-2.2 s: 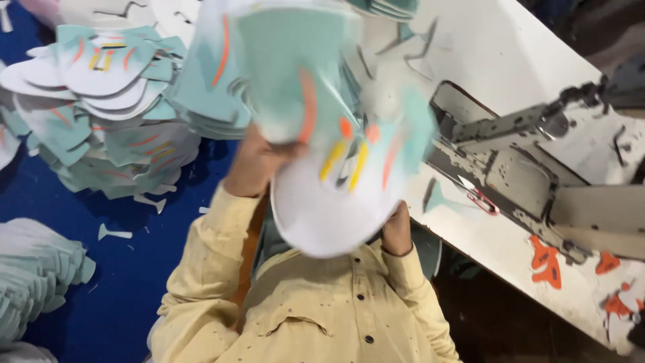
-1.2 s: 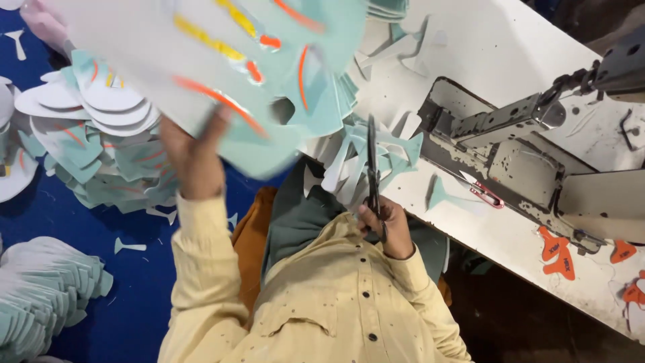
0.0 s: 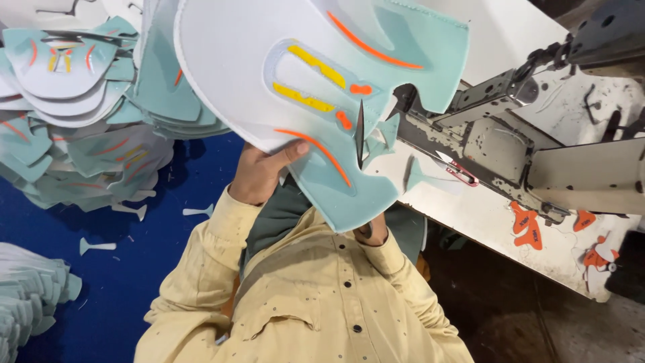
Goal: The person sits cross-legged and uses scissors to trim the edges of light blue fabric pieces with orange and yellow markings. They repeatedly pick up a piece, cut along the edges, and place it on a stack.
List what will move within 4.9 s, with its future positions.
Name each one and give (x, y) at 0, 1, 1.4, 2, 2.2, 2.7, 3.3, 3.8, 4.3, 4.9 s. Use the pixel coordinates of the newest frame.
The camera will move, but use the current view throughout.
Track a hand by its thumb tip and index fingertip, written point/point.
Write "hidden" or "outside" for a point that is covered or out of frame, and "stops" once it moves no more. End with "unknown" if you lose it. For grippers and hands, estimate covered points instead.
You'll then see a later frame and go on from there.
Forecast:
black scissors: (361, 151) (371, 164) (362, 181) (361, 186) (360, 179) (355, 175) (359, 174) (362, 164) (366, 124) (371, 135)
light blue and white fabric shoe upper: (309, 81) (334, 104) (352, 114) (358, 129) (353, 125) (347, 131) (356, 145) (362, 150) (371, 147) (388, 142)
left hand: (303, 148)/(306, 133) (317, 152)/(317, 139) (308, 132)/(298, 107) (314, 143)/(309, 116) (310, 143)/(306, 115) (311, 127)/(305, 100) (320, 133)/(315, 105) (314, 130)/(313, 103) (311, 134)/(309, 98) (318, 145)/(310, 109)
right hand: (354, 208)/(349, 192) (362, 186)/(342, 179) (354, 211)/(351, 211) (348, 211)/(353, 213) (352, 211)/(351, 213) (344, 204)/(349, 212) (349, 206)/(342, 199) (346, 206)/(345, 194) (351, 198)/(349, 185) (345, 202)/(341, 198)

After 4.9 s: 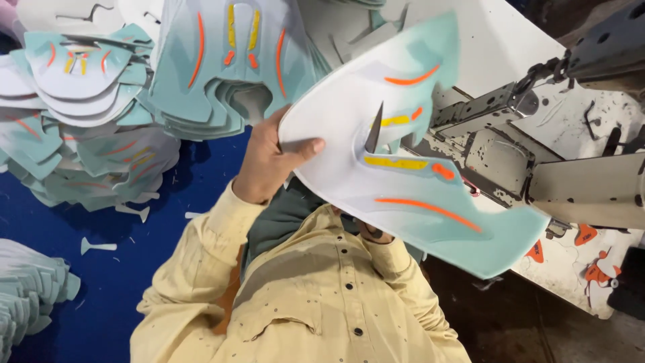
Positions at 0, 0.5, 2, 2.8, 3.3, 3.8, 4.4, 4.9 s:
black scissors: (374, 136) (359, 146) (373, 143) (376, 149) (366, 148) (364, 146) (351, 166) (366, 164)
light blue and white fabric shoe upper: (391, 141) (385, 148) (378, 143) (378, 172) (347, 174) (334, 180) (85, 73) (85, 73)
light blue and white fabric shoe upper: (243, 28) (243, 28) (243, 28) (243, 28) (243, 28) (243, 28) (241, 33) (262, 45)
left hand: (322, 143)/(316, 108) (322, 138)/(323, 105) (335, 149)/(337, 137) (339, 167)/(343, 154) (319, 155)/(329, 134) (304, 159)/(314, 137) (199, 51)/(143, 23) (221, 100)/(185, 80)
right hand: (348, 202)/(343, 198) (347, 209)/(345, 202) (373, 212)/(370, 207) (376, 223)/(372, 221) (364, 200)/(361, 200) (363, 194)/(360, 196) (340, 192)/(344, 201) (351, 191)/(351, 198)

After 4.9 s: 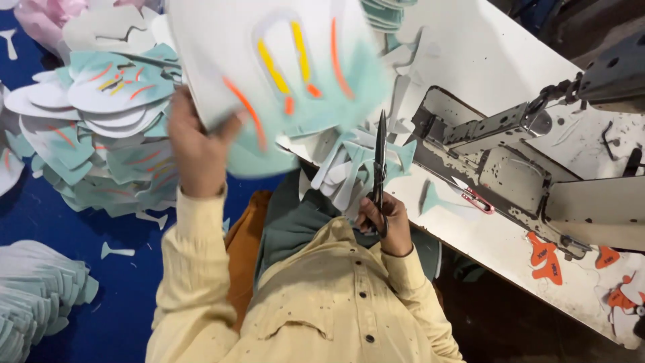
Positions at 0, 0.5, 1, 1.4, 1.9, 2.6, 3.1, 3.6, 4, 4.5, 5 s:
black scissors: (379, 176) (368, 173) (378, 163) (380, 170) (377, 182) (377, 185) (374, 188) (366, 185) (372, 187) (375, 171) (383, 135)
light blue and white fabric shoe upper: (286, 61) (312, 81) (344, 95) (348, 107) (352, 117) (375, 125) (377, 140) (366, 137) (374, 158) (381, 169) (402, 154)
left hand: (246, 110)/(214, 90) (301, 143)/(288, 117) (330, 151)/(326, 131) (334, 158)/(335, 142) (331, 159)/(335, 148) (328, 140)/(326, 108) (330, 151)/(330, 120) (332, 118)/(325, 85) (340, 140)/(337, 110) (344, 154)/(341, 118) (343, 157)/(340, 134)
right hand: (364, 202)/(363, 210) (350, 231)/(340, 215) (365, 217)/(358, 208) (371, 200)/(355, 198) (370, 209)/(366, 212) (366, 217)/(371, 224) (358, 213)/(362, 219) (356, 216)/(353, 225) (360, 218)/(357, 218) (358, 209)/(356, 203) (361, 199)/(359, 186)

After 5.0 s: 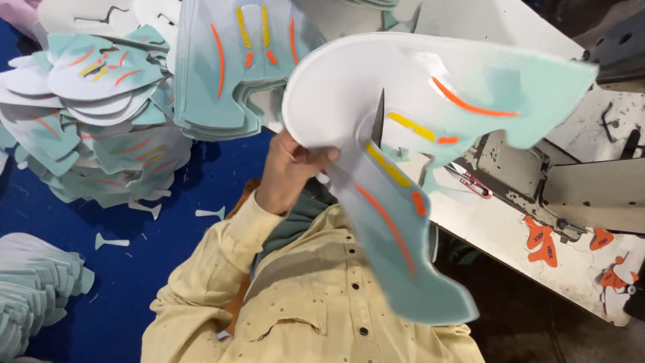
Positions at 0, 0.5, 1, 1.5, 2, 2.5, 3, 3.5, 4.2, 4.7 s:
black scissors: (377, 126) (372, 134) (367, 150) (370, 146) (371, 147) (374, 151) (381, 159) (382, 160) (370, 162) (364, 198)
light blue and white fabric shoe upper: (395, 146) (393, 147) (393, 155) (393, 136) (380, 133) (383, 148) (381, 172) (370, 182) (343, 190) (286, 108)
left hand: (335, 151)/(330, 127) (329, 153)/(326, 131) (328, 158)/(323, 137) (340, 157)/(334, 127) (341, 150)/(336, 138) (344, 160)/(347, 145) (342, 170)/(346, 155) (334, 171)/(341, 150) (319, 169)/(331, 143) (240, 119)/(225, 93)
right hand: (356, 192)/(353, 179) (364, 198)/(363, 182) (357, 201)/(357, 180) (358, 208)/(357, 183) (368, 201)/(362, 180) (376, 201)/(365, 180) (385, 201)/(368, 183) (382, 196)/(369, 178) (376, 187)/(369, 172) (354, 195)/(356, 195)

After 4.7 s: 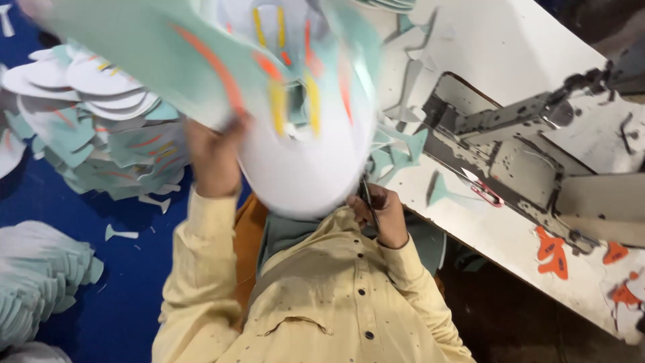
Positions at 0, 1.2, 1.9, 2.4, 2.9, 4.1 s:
black scissors: (368, 200) (362, 176) (353, 176) (364, 167) (370, 185) (369, 189)
light blue and white fabric shoe upper: (294, 109) (165, 62) stops
light blue and white fabric shoe upper: (270, 27) (260, 35) (295, 81) (321, 98) (358, 112) (371, 146)
left hand: (246, 118)/(232, 91) (239, 77)/(192, 54) (288, 143)/(279, 121) (309, 154)/(310, 139) (314, 140)/(307, 116) (327, 157)/(328, 128)
right hand: (358, 197)/(360, 197) (351, 204)/(354, 213) (351, 215)/(338, 210) (359, 200)/(342, 189) (363, 223)/(358, 219) (354, 215)/(356, 221)

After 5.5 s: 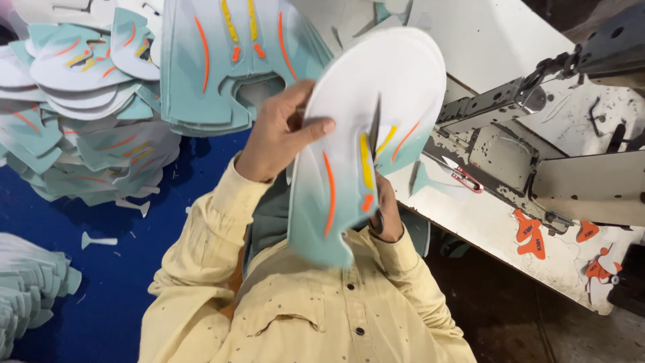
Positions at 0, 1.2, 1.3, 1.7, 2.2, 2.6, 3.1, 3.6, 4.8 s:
black scissors: (375, 141) (363, 131) (359, 132) (356, 145) (366, 129) (367, 140) (365, 141) (373, 156) hidden
light blue and white fabric shoe upper: (376, 149) (387, 136) (387, 133) (384, 147) (377, 118) (374, 131) (375, 144) (374, 167) (328, 141)
left hand: (331, 124)/(333, 93) (323, 151)/(318, 120) (320, 150)/(314, 115) (326, 152)/(322, 127) (339, 158)/(332, 125) (335, 143)/(334, 131) (335, 152)/(339, 137) (339, 164)/(343, 151) (277, 129)/(274, 108)
right hand: (359, 197)/(358, 177) (346, 204)/(345, 204) (346, 206)/(345, 209) (344, 210)/(346, 190) (344, 206)/(345, 189) (363, 213)/(363, 199) (367, 213)/(367, 199) (371, 214)/(370, 202) (356, 191)/(354, 178)

